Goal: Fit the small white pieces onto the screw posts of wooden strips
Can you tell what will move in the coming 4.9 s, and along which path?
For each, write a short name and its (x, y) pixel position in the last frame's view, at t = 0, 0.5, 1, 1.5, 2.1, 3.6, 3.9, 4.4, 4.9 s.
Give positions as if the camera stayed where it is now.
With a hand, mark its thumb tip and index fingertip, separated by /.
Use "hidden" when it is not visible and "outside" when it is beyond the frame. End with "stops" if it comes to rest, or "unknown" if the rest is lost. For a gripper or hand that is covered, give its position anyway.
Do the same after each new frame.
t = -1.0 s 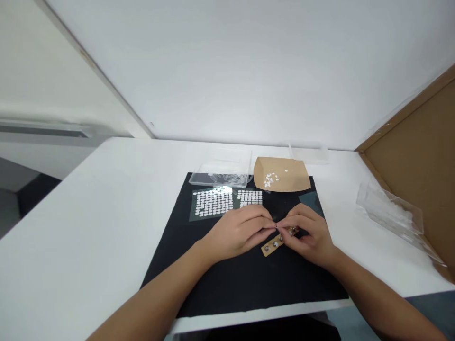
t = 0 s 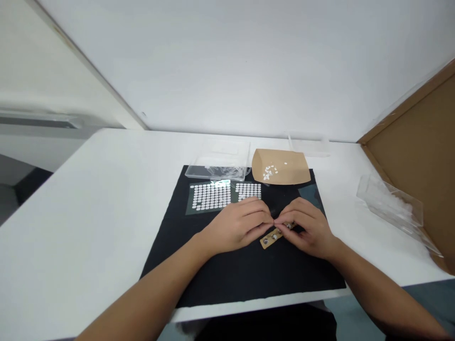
small white dot piece: hidden hidden (285, 219) (293, 212) (282, 228) (285, 221) (283, 220) hidden hidden
left hand: (271, 225)/(274, 225) (267, 230)/(271, 229) (266, 247)/(268, 243) (268, 244)/(272, 245) (272, 236)/(279, 238) (286, 228)/(285, 231) (286, 227)/(286, 230) (284, 225)/(284, 226) (286, 223)/(283, 227)
right hand: (279, 224)/(277, 225) (283, 228)/(281, 230) (289, 221)/(286, 221) (295, 215)/(295, 215) (286, 229)/(286, 230) (289, 221)/(289, 221) (288, 221)/(288, 220) stops

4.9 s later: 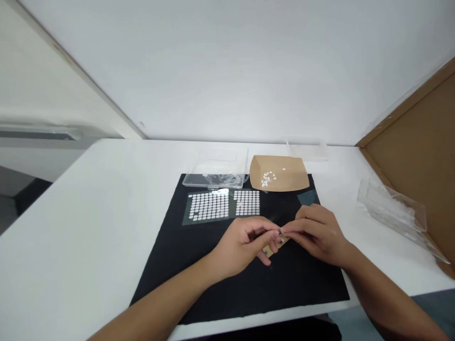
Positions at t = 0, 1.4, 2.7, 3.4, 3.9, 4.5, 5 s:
small metal screw post: (280, 231) (282, 231) (281, 232) (278, 232) (274, 237) (271, 253) (267, 260)
small white dot piece: hidden (282, 231) hidden hidden hidden (271, 254) (267, 261)
left hand: (284, 234)/(282, 237) (285, 230)/(282, 233) (279, 237)/(273, 239) (279, 238)/(275, 236) (278, 242)/(278, 243) (272, 258)/(273, 259) (267, 260)/(267, 263)
right hand: (288, 232)/(283, 231) (285, 242)/(282, 229) (283, 237)/(280, 232) (283, 236)/(283, 234) (278, 241)/(280, 237) (271, 269)/(275, 248) (284, 247)/(279, 236)

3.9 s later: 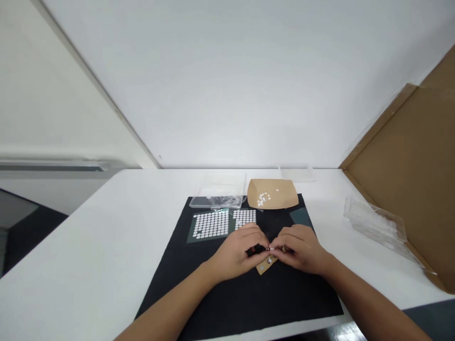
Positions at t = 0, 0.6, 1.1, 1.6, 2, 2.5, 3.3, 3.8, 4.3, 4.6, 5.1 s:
small metal screw post: (268, 248) (266, 264) (263, 273) (262, 271) (262, 269) (262, 267) (263, 265) (259, 264) (253, 258) (249, 263) (248, 266)
small white dot piece: hidden (266, 265) (263, 274) (262, 272) (262, 269) (262, 267) (263, 266) (259, 265) (253, 258) (249, 263) (248, 266)
left hand: (271, 252)/(271, 253) (267, 269)/(267, 270) (263, 273)/(263, 276) (265, 272)/(264, 275) (265, 271)/(265, 274) (265, 270)/(265, 272) (266, 272)/(265, 268) (263, 273)/(265, 255) (255, 263)/(257, 259) (250, 268)/(252, 264) (267, 289)/(263, 255)
right hand: (271, 252)/(273, 249) (266, 279)/(269, 260) (279, 262)/(274, 250) (277, 261)/(276, 253) (278, 262)/(278, 253) (277, 261)/(278, 254) (277, 260)/(278, 253) (275, 261)/(277, 254) (280, 265)/(277, 251) (281, 266)/(279, 247) (283, 267)/(280, 242)

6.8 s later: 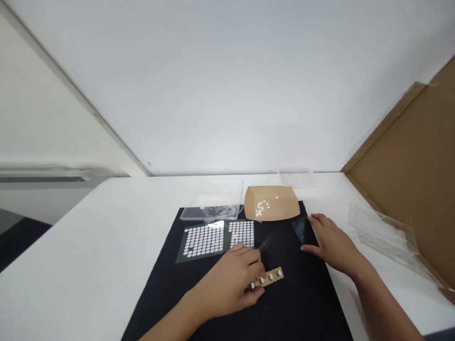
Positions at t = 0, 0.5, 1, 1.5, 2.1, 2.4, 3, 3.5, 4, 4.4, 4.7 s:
transparent plastic film: (306, 233) (304, 232) (298, 254) (277, 272) (281, 260) (276, 250) (246, 247) (169, 249) stops
left hand: (259, 289)/(261, 281) (261, 291)/(263, 281) (264, 265)/(268, 254) (275, 279)/(273, 276) (265, 274)/(269, 279) (268, 267)/(263, 244) (241, 227)/(235, 220) (128, 247)/(127, 247) (149, 231)/(137, 229) (252, 221)/(256, 213) (260, 216)/(259, 218)
right hand: (305, 245)/(306, 221) (312, 235)/(311, 238) (298, 258)/(300, 257) (279, 274)/(280, 270) (285, 282)/(281, 247) (277, 274)/(281, 249) (298, 246)/(300, 219) (297, 268)/(287, 255) (281, 283)/(278, 269) (279, 277)/(278, 273) (281, 277)/(279, 275)

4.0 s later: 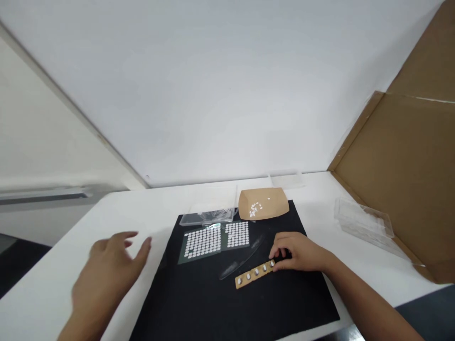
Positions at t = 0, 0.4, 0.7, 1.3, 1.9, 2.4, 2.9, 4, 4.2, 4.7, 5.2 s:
brown paper tray: (263, 204) (265, 204) (264, 203) (260, 214) (256, 218) stops
small metal screw post: (272, 263) (273, 264) (272, 265) (278, 245) (276, 235) (272, 234) (258, 238) (263, 241) (262, 240) (261, 237) (258, 241)
left hand: (151, 236)/(140, 237) (245, 221)/(249, 214) (253, 217)/(252, 219) (251, 233)/(248, 237) (245, 236)/(243, 237) (254, 239)/(257, 233) (256, 239)/(259, 234) (258, 243)/(260, 247) (258, 242)/(260, 244) (254, 238)/(258, 235) (254, 241)/(260, 240)
right hand: (273, 273)/(271, 261) (272, 269)/(271, 265) (274, 269)/(272, 267) (279, 246)/(279, 248) (277, 234)/(277, 236) (276, 233)/(275, 235) (259, 241)/(261, 241) (262, 249)/(263, 243) (263, 246)/(261, 243) (263, 240)/(264, 238) (260, 243)/(264, 245)

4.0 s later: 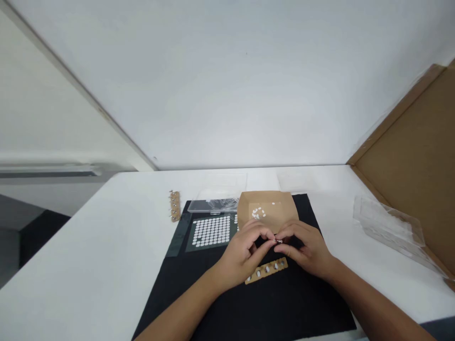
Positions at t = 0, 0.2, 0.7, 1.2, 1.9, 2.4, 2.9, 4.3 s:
left hand: (273, 241)/(274, 244) (272, 240)/(274, 242) (268, 235)/(273, 233) (268, 239)/(275, 239) (272, 240)/(276, 240) (273, 244)/(279, 241) (274, 248)/(278, 246) (270, 241)/(269, 252)
right hand: (276, 247)/(277, 241) (278, 245)/(275, 241) (277, 237)/(277, 234) (274, 240)/(277, 242) (276, 245)/(276, 247) (282, 245)/(287, 264) (283, 243)/(286, 267) (274, 249)/(280, 259)

